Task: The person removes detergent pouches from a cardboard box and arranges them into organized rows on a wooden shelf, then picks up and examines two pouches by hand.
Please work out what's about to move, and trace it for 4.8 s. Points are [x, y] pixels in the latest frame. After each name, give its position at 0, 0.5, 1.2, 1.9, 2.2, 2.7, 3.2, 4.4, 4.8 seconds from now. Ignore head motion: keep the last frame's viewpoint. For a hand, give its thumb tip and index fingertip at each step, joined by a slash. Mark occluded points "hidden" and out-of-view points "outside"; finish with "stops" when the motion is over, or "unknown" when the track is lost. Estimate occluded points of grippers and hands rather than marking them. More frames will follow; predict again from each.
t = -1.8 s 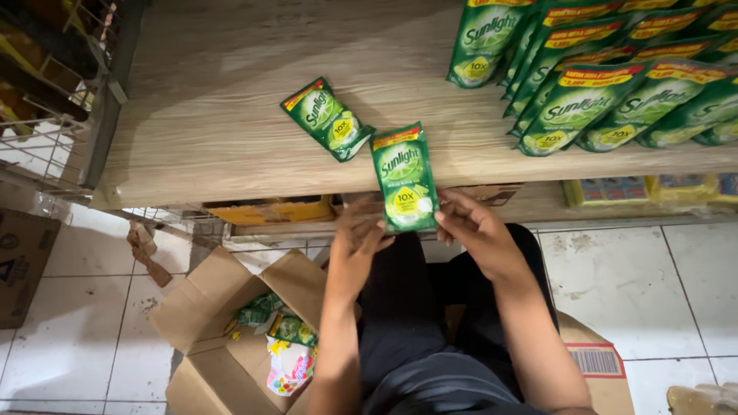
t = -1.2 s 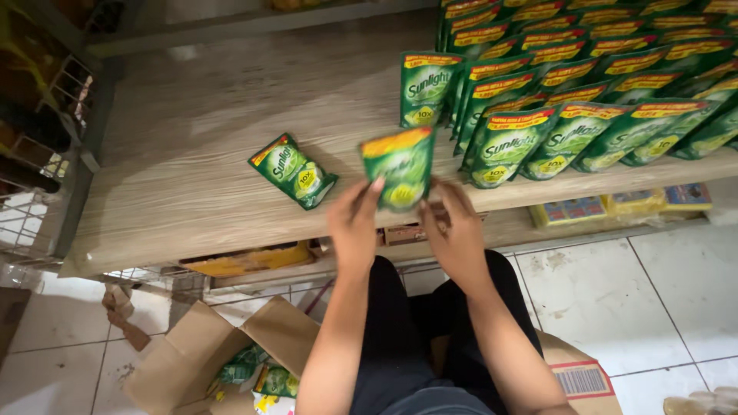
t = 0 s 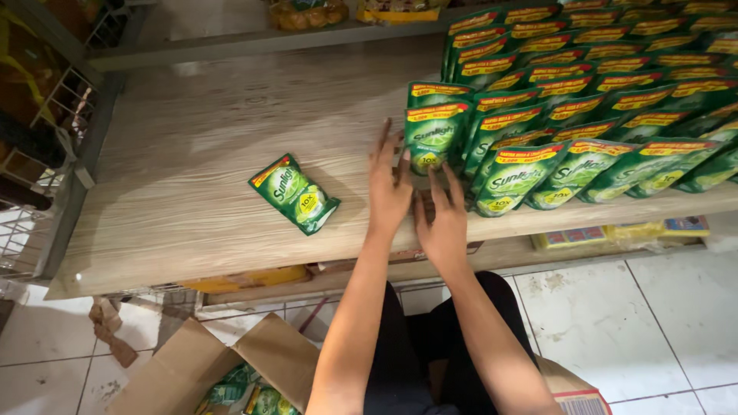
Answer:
green Sunlight detergent pouch: [434, 137] [432, 137] [421, 169] stops
green Sunlight detergent pouch: [294, 194] [294, 194] [295, 204] [382, 261] [371, 278] [363, 277] [363, 280] [412, 278] [417, 214]
left hand: [407, 155]/[403, 132] [403, 156]/[403, 133] [334, 225]/[309, 203] [387, 315]/[367, 282] [344, 285]/[357, 265] [337, 289]/[345, 273] [332, 288]/[342, 277] [386, 279]/[379, 272] [394, 227]/[388, 213]
right hand: [419, 198]/[431, 168] [421, 196]/[434, 167] [427, 200]/[429, 181] [414, 274]/[411, 259] [419, 293]/[412, 279] [409, 305]/[407, 288] [415, 297]/[411, 289] [443, 262]/[443, 255] [436, 225]/[458, 190]

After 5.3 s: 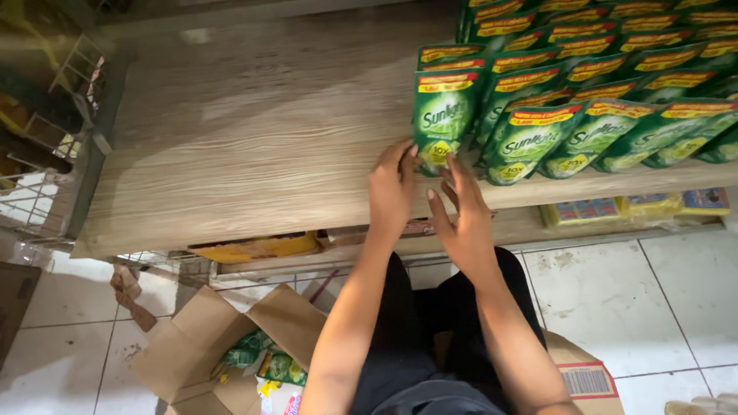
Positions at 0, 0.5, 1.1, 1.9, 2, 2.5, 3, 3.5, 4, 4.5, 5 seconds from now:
green Sunlight detergent pouch: [444, 122] [451, 112] hidden hidden hidden hidden [425, 137] stops
green Sunlight detergent pouch: [283, 368] [283, 368] [283, 368] [279, 372] [279, 370] [273, 353] [277, 280] [308, 296] [367, 253] [381, 242] [415, 166]
left hand: [410, 153]/[411, 139] [420, 143]/[423, 129] [376, 271]/[369, 255] [302, 366]/[286, 366] [300, 361]/[285, 364] [285, 367]/[287, 353] [288, 317]/[279, 292] [320, 334]/[294, 295] [341, 286]/[339, 257] [357, 250]/[363, 235] [382, 175]/[383, 169]
right hand: [431, 195]/[450, 154] [435, 189]/[452, 147] [387, 236]/[382, 229] [331, 374]/[314, 373] [332, 373]/[316, 371] [310, 340]/[307, 325] [323, 293]/[321, 288] [355, 293]/[352, 291] [401, 271]/[399, 262] [414, 273]/[409, 245] [423, 205]/[441, 173]

